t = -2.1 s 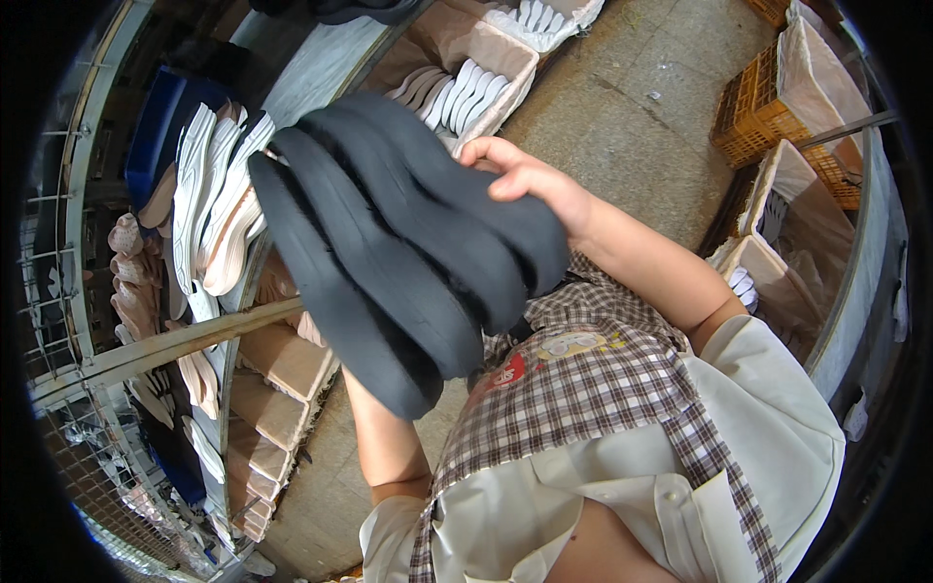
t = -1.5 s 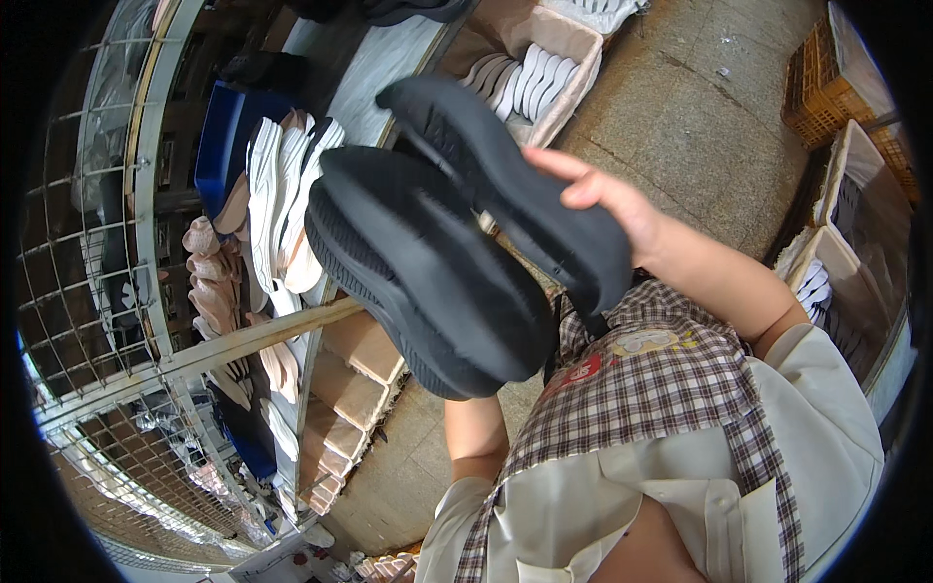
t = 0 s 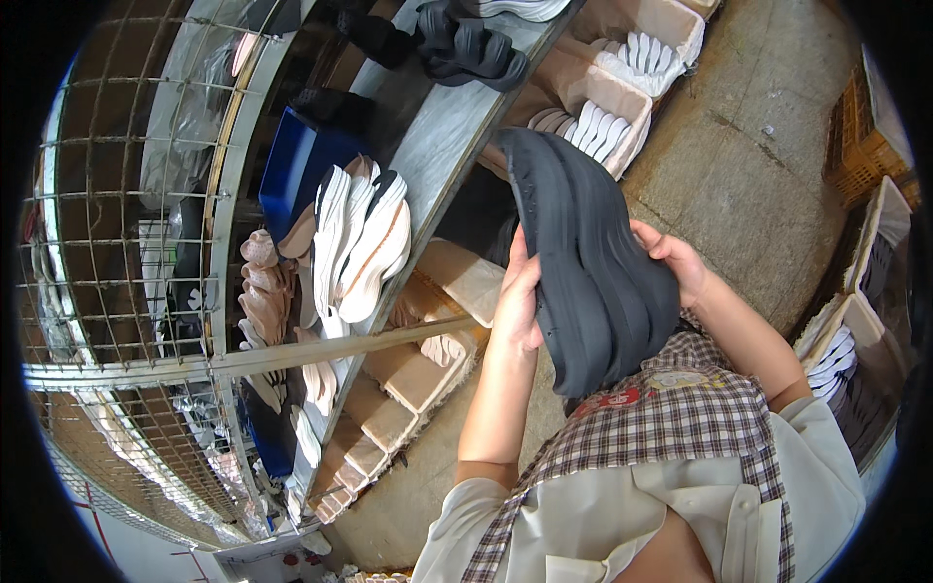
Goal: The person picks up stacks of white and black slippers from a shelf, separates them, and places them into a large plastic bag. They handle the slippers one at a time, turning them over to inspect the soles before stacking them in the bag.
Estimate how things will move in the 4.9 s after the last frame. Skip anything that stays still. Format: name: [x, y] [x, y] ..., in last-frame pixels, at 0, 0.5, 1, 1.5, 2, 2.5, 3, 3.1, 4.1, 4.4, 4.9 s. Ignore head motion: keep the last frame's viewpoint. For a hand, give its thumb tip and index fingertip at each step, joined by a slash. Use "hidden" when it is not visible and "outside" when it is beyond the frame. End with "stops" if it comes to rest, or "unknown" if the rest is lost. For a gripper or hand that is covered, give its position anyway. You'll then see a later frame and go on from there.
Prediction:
stack of black slipper soles: [590, 262] [599, 296] [465, 281] [499, 299] [495, 298] [520, 297] [520, 297] [520, 297] hidden hidden hidden
stack of black slipper soles: [334, 111] [334, 111] [334, 111] [334, 111] [334, 111] [334, 111] [327, 135] [319, 137] [481, 232] [489, 273] [549, 305]
left hand: [548, 244]/[542, 210] [551, 238]/[566, 233] [469, 232]/[456, 225] [511, 262]/[510, 248] [521, 248]/[514, 241] [511, 186]/[502, 163] [316, 135]/[333, 125] [311, 138]/[328, 128] [504, 320]/[502, 298] [453, 285]/[458, 263] [499, 289]/[521, 293]
right hand: [649, 246]/[609, 224] [596, 234]/[618, 215] [508, 257]/[516, 236] [527, 320]/[525, 311] [580, 318]/[577, 310] [633, 279]/[631, 274] [667, 307]/[667, 302] [665, 310]/[665, 305] [545, 195]/[514, 212] [558, 240]/[525, 259] [592, 278]/[553, 315]

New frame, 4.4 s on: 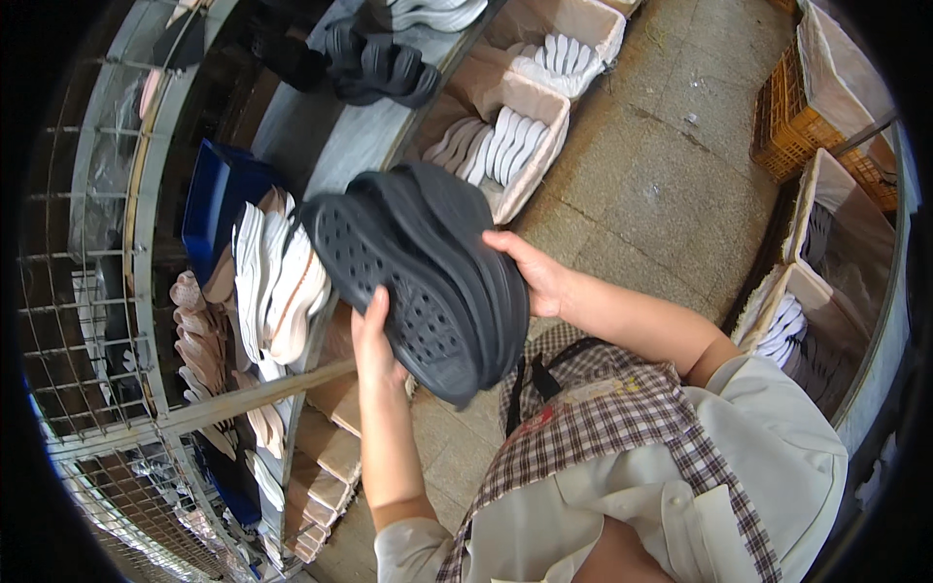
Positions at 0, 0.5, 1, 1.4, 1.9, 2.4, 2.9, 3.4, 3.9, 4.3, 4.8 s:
stack of black slipper soles: [420, 277] [486, 300] [489, 295] [489, 295] [458, 271] [441, 260] [421, 246] [426, 256] [450, 260] [460, 260] [466, 256]
left hand: [386, 289]/[388, 267] [433, 290]/[455, 291] [435, 286]/[456, 286] [434, 285]/[457, 285] [398, 313]/[420, 282] [385, 311]/[412, 280] [376, 303]/[393, 273] [364, 305]/[379, 277] [361, 316]/[375, 292] [363, 327]/[375, 303] [381, 299]/[400, 280]
right hand: [488, 230]/[456, 254] [527, 266]/[492, 309] [533, 267]/[498, 308] [530, 264]/[500, 302] [494, 277]/[501, 247] [489, 303]/[484, 233] [496, 323]/[479, 219] [503, 320]/[473, 217] [513, 311]/[484, 214] [518, 309]/[490, 217] [520, 304]/[484, 224]

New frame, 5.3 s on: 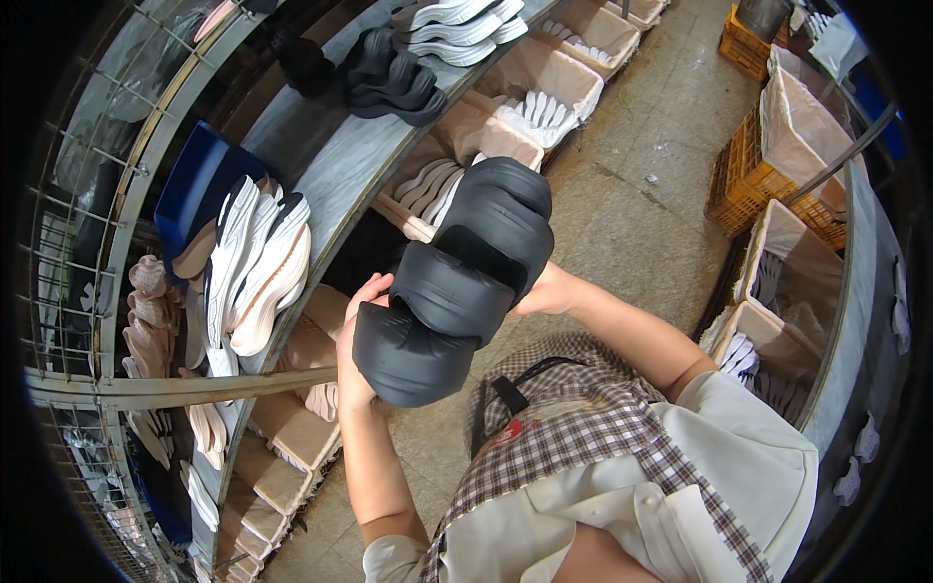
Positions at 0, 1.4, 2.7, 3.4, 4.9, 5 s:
stack of black slipper soles: [455, 277] [435, 294] [408, 302] [412, 305] [457, 313] [459, 319]
left hand: [400, 324]/[395, 296] [356, 287]/[393, 271] [338, 329]/[360, 297] [350, 336]/[372, 296] [408, 306]/[389, 271] [407, 295]/[392, 261]
right hand: [505, 313]/[473, 235] [521, 227]/[471, 246] [502, 265]/[449, 233] [534, 236]/[472, 234] [529, 303]/[484, 279] [517, 302]/[478, 292]

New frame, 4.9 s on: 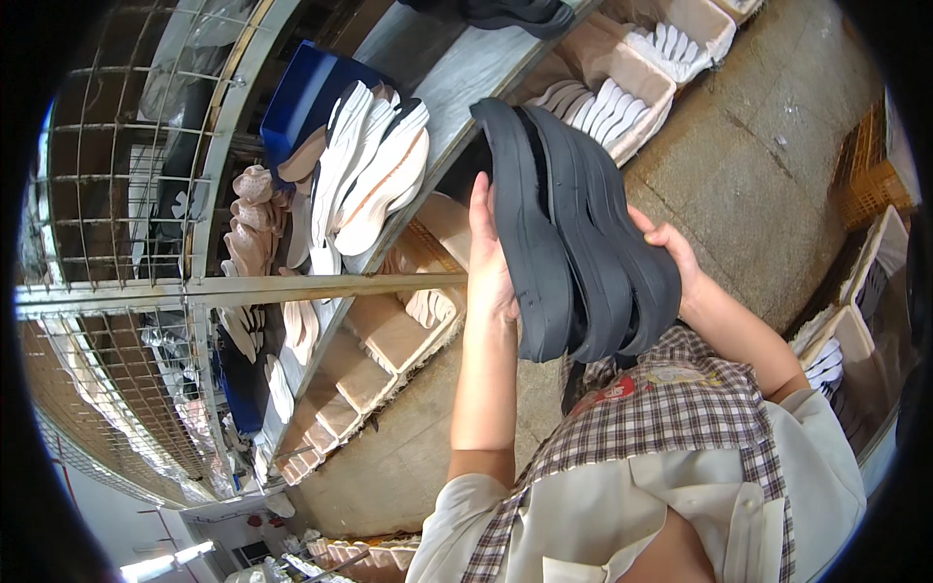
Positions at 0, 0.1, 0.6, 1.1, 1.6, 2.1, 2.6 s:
stack of black slipper soles: [576, 233] [577, 239] [549, 198] [518, 188] [515, 189] [534, 182] [613, 208]
left hand: [526, 216]/[509, 179] [525, 205]/[513, 168] [396, 146]/[463, 119] [354, 152]/[404, 118] [423, 158]/[395, 119] [460, 175]/[485, 148] [569, 206]/[567, 193]
right hand: [651, 237]/[608, 203] [640, 233]/[600, 215] [606, 170]/[548, 195] [597, 153]/[540, 180] [601, 160]/[543, 184] [598, 198]/[590, 146] [657, 222]/[632, 183]

